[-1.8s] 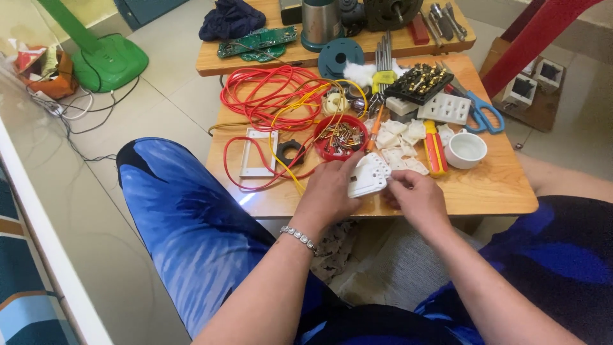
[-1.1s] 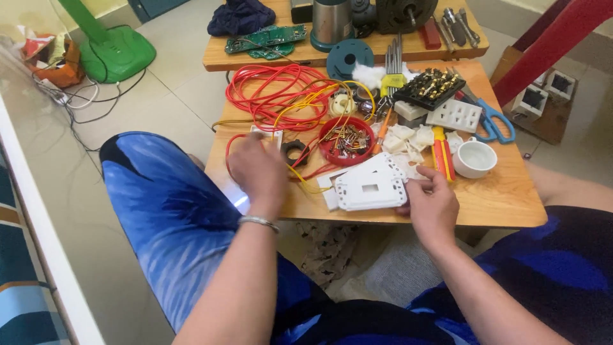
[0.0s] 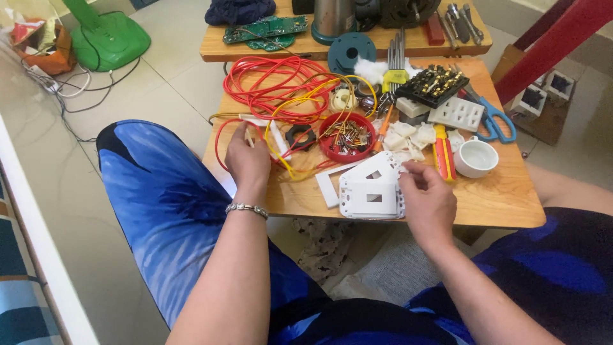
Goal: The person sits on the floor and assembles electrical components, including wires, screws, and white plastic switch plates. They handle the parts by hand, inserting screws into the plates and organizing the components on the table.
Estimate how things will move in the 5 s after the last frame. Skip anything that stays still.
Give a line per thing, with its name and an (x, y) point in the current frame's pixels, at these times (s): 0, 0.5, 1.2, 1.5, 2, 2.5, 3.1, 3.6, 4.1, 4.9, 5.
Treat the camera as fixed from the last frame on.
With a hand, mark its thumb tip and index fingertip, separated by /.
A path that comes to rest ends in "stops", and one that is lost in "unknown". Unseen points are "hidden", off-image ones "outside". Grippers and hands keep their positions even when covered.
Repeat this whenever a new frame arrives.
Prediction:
white rectangular switch cover frame: (268, 139) (247, 134) (326, 139) (359, 163) (387, 186) (389, 179) (380, 180) (399, 178) (393, 179) (413, 176) (411, 176)
small white cotton wad: (402, 169) (399, 168) (395, 166) (388, 161) (401, 171) hidden hidden hidden hidden hidden hidden
left hand: (260, 144)/(245, 124) (264, 132)/(231, 116) (329, 136)/(327, 115) (377, 145)/(373, 132) (371, 216)/(360, 160) (386, 206)/(369, 158) (388, 203)/(363, 157) (386, 205)/(363, 160) (392, 211)/(367, 160) (395, 207)/(373, 162) (392, 207)/(372, 163)
right hand: (408, 175)/(405, 168) (363, 197)/(357, 188) (398, 169)/(392, 162) (394, 162)/(386, 155) (407, 176)/(405, 170) (412, 162)/(415, 160) (382, 165)/(386, 168) (371, 171)/(371, 169) (381, 169)/(380, 163) (394, 172)/(397, 166) (393, 173)/(396, 167)

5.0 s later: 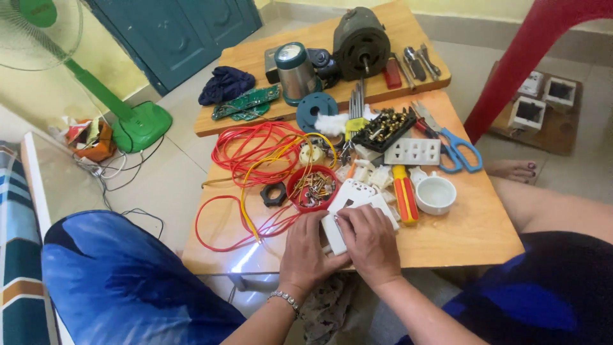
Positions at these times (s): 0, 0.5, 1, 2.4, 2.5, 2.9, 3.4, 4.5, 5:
white rectangular switch cover frame: (354, 223) (344, 225) (342, 228) (344, 230) (345, 229) (337, 228) (338, 226) stops
left hand: (350, 252)/(324, 212) (341, 252)/(316, 215) (338, 258)/(316, 214) (334, 261)/(314, 216) (334, 260)/(314, 216) (331, 257)/(312, 215) (330, 254)/(312, 213) stops
right hand: (340, 221)/(342, 215) (332, 223)/(334, 217) (337, 221)/(338, 219) (315, 224)/(318, 221) (317, 227)/(319, 224) (319, 219)/(321, 215) (319, 216)/(322, 213) (378, 198)/(382, 195) (368, 203)/(369, 201)

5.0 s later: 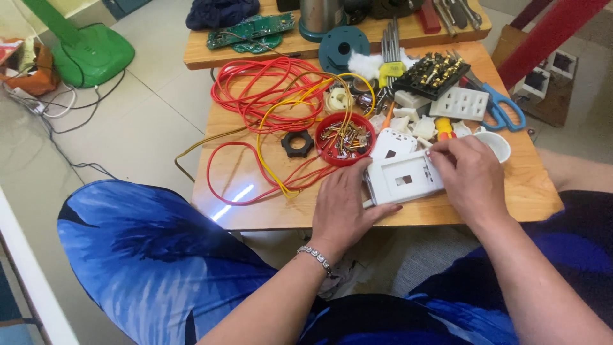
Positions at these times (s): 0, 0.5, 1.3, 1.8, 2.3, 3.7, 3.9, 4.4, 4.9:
left hand: (399, 208)/(367, 160) (395, 206)/(369, 160) (395, 205)/(365, 160) (394, 204)/(364, 161) (394, 206)/(364, 162) (390, 208)/(364, 163) (389, 206)/(365, 164) stops
right hand: (435, 155)/(434, 153) (439, 162)/(437, 160) (411, 193)/(412, 193) (400, 195)/(403, 193) (409, 193)/(409, 194) (393, 199)/(389, 190) (387, 195)/(381, 189) stops

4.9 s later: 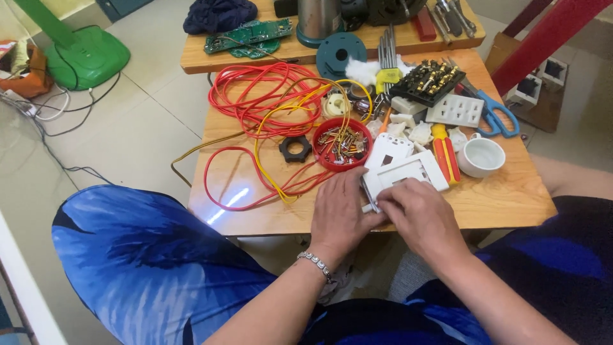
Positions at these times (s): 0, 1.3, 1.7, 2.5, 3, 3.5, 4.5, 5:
white rectangular switch cover frame: (405, 178) (400, 185) (405, 176) (390, 203) (380, 203) (383, 203) (386, 206) (388, 206)
small white cotton wad: hidden hidden (441, 153) (384, 161) (381, 162) hidden hidden hidden
left hand: (386, 211)/(364, 170) (396, 219)/(365, 173) (398, 212)/(357, 166) (352, 180)/(356, 158) (353, 176)/(357, 161) (353, 177)/(358, 163) (359, 183)/(346, 149) (362, 184)/(347, 148)
right hand: (384, 202)/(381, 198) (423, 164)/(422, 161) (451, 155)/(451, 156) (393, 168)/(383, 156) (386, 164)/(389, 158) (391, 171)/(393, 167) (387, 159)/(389, 160) (380, 161)/(384, 161)

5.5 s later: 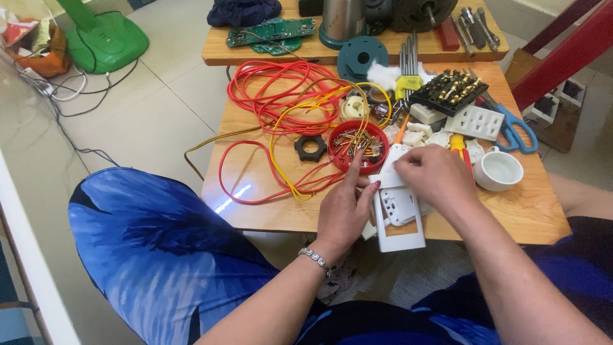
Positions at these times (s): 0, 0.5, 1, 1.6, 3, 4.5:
white rectangular switch cover frame: (397, 210) (396, 207) (397, 199) (396, 204) (400, 205) (384, 157)
small white cotton wad: hidden (428, 161) (405, 156) (386, 163) (403, 184) (424, 127)
left hand: (373, 187)/(358, 150) (371, 187)/(361, 154) (377, 186)/(371, 174) (373, 185)/(371, 167) (372, 183)/(368, 169) (366, 172)/(370, 160)
right hand: (402, 168)/(401, 168) (442, 157)/(439, 162) (409, 156)/(405, 154) (393, 165)/(390, 155) (413, 188)/(406, 182) (431, 129)/(432, 125)

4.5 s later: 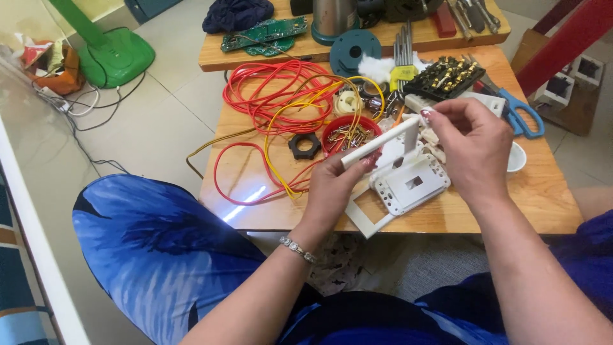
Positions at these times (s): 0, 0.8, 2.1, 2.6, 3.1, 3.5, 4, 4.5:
white rectangular switch cover frame: (385, 149) (383, 156) (386, 146) (395, 142) (407, 137) (385, 148) (384, 161) (383, 157)
small white cotton wad: (424, 115) (401, 132) (395, 126) (421, 105) (428, 104) (393, 117) (389, 138) (401, 133)
left hand: (368, 165)/(371, 153) (378, 165)/(378, 154) (382, 159)/(385, 144) (386, 147)/(390, 130) (396, 152)/(392, 134) (397, 145)/(389, 115) (355, 143)/(361, 136) (355, 154)/(359, 139)
right hand: (432, 116)/(433, 112) (406, 128)/(411, 128) (403, 120)/(399, 121) (423, 123)/(418, 119) (440, 98)/(429, 104) (404, 116)/(402, 110) (397, 139)/(398, 134) (408, 135)/(409, 129)

